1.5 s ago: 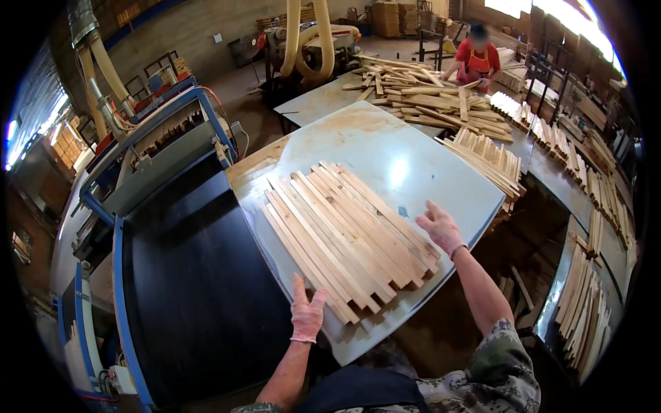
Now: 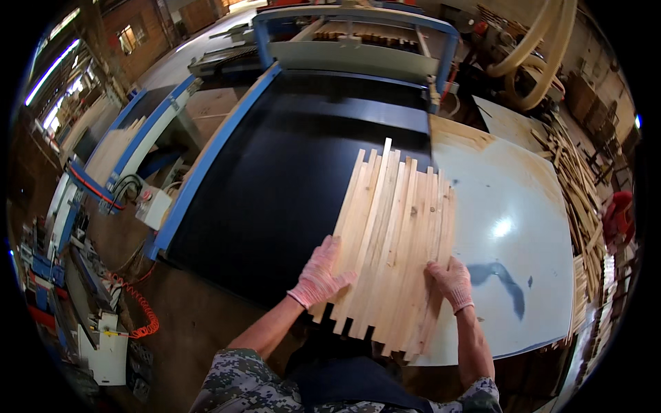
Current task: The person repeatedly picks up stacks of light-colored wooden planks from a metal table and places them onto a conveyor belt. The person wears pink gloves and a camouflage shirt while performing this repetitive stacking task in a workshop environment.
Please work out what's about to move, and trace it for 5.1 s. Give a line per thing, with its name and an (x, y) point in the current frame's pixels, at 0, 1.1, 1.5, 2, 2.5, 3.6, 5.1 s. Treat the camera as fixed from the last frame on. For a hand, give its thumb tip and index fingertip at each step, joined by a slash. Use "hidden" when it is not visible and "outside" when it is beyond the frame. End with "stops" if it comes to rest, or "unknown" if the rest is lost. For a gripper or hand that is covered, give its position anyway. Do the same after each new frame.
batch of light wooden planks: (393, 248) (365, 231) hidden hidden hidden hidden hidden
left hand: (349, 273)/(333, 235) (376, 244)/(365, 220) (507, 379)/(507, 376) (442, 371)/(436, 371) (515, 394)/(514, 393) unknown
right hand: (429, 264)/(436, 263) (415, 373)/(417, 374) outside outside outside unknown

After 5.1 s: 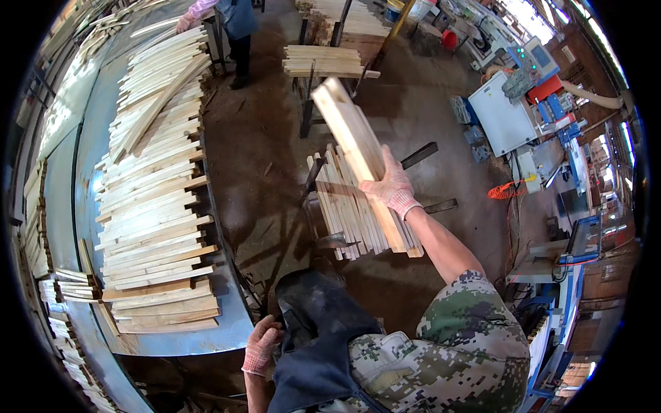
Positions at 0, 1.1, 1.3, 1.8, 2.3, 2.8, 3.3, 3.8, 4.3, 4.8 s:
small bundle of wooden planks: (367, 165) (373, 185) (372, 189) (370, 188) (359, 198) stops
wide batch of light wooden planks: (155, 253) (155, 253) (155, 253) (155, 253) (156, 286) (148, 275) (158, 257) (155, 258) (153, 255) (145, 272)
left hand: (272, 330)/(271, 318) (317, 318)/(311, 321) (322, 324)/(316, 327) (267, 333)/(261, 337) (196, 304)/(186, 317) (185, 297)/(177, 299) (185, 313)/(188, 318) (187, 314)/(189, 318) (177, 298)/(178, 309) (166, 333)/(171, 329)
right hand: (363, 188)/(387, 147) (383, 194)/(395, 184) (381, 195)/(395, 185) (378, 201)/(386, 185) (400, 262)/(407, 264) (303, 272)/(303, 259) (219, 196)/(224, 170) (200, 175)/(201, 149) (198, 176)/(201, 150) (201, 219)/(199, 205)

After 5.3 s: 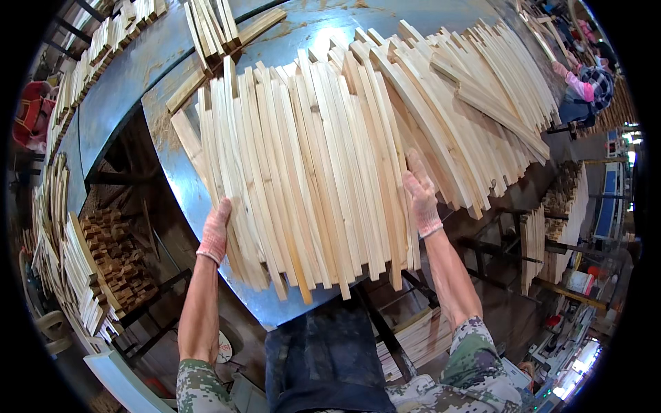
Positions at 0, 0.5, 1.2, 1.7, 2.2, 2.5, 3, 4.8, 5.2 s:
wide batch of light wooden planks: (308, 176) (330, 245) (177, 325) outside outside outside outside hidden hidden
left hand: (227, 199)/(238, 199) (273, 279)/(271, 259) (187, 388)/(167, 358) outside outside outside outside (199, 388)/(198, 371) (182, 336)/(185, 321)
right hand: (406, 177)/(412, 154) (412, 257)/(406, 242) (279, 314)/(274, 277) (147, 404)/(146, 394) (152, 408)/(151, 402) outside outside (326, 355)/(333, 359) (315, 350)/(325, 346)

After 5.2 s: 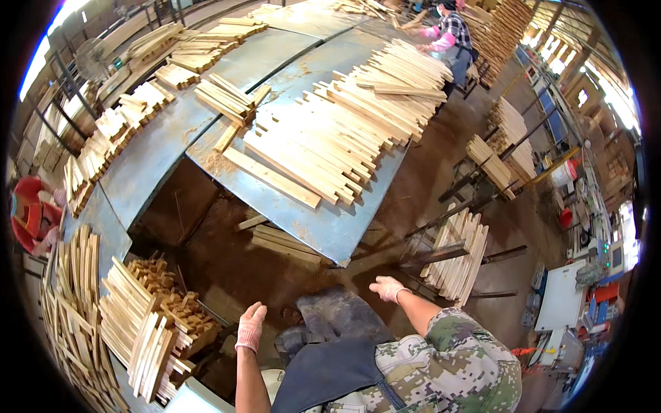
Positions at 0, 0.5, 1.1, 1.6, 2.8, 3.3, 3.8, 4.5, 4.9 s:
batch of light wooden planks: (308, 155) (308, 155) (316, 147) (308, 161) (303, 223) (245, 399) outside outside outside
left hand: (265, 307)/(262, 303) (298, 220)/(277, 226) (303, 208)/(292, 206) (269, 202)/(257, 203) (293, 263)/(282, 266) outside outside outside outside
right hand: (372, 287)/(378, 286) (387, 176)/(399, 161) (388, 161)/(391, 148) (354, 151)/(356, 141) (362, 191)/(352, 195) (242, 330)/(236, 329) outside outside outside

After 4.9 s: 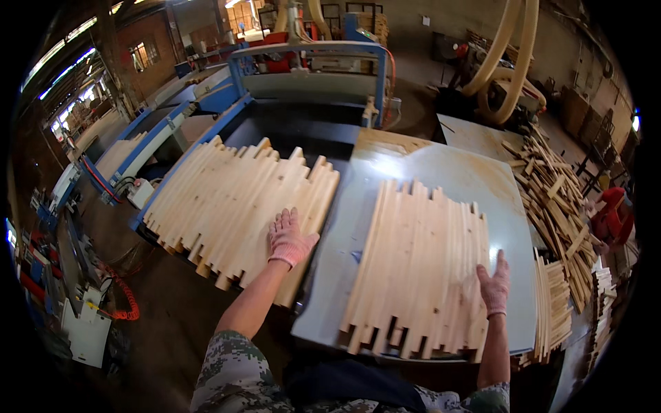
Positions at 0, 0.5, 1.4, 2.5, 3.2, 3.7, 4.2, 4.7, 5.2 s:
batch of light wooden planks: (421, 268) (406, 269) (406, 269) (397, 262) (388, 260) (397, 260) stops
left hand: (309, 236)/(289, 210) (159, 223)/(141, 210) (155, 191)/(147, 180) (337, 270)/(334, 249) (352, 255)/(336, 224) (356, 253)/(349, 229) (364, 255)/(358, 235) stops
right hand: (480, 269)/(501, 251) (348, 277)/(366, 249) (315, 291)/(344, 274) (455, 268)/(466, 282) (460, 264)/(468, 273) (467, 266)/(472, 274) (472, 267)/(482, 270) stops

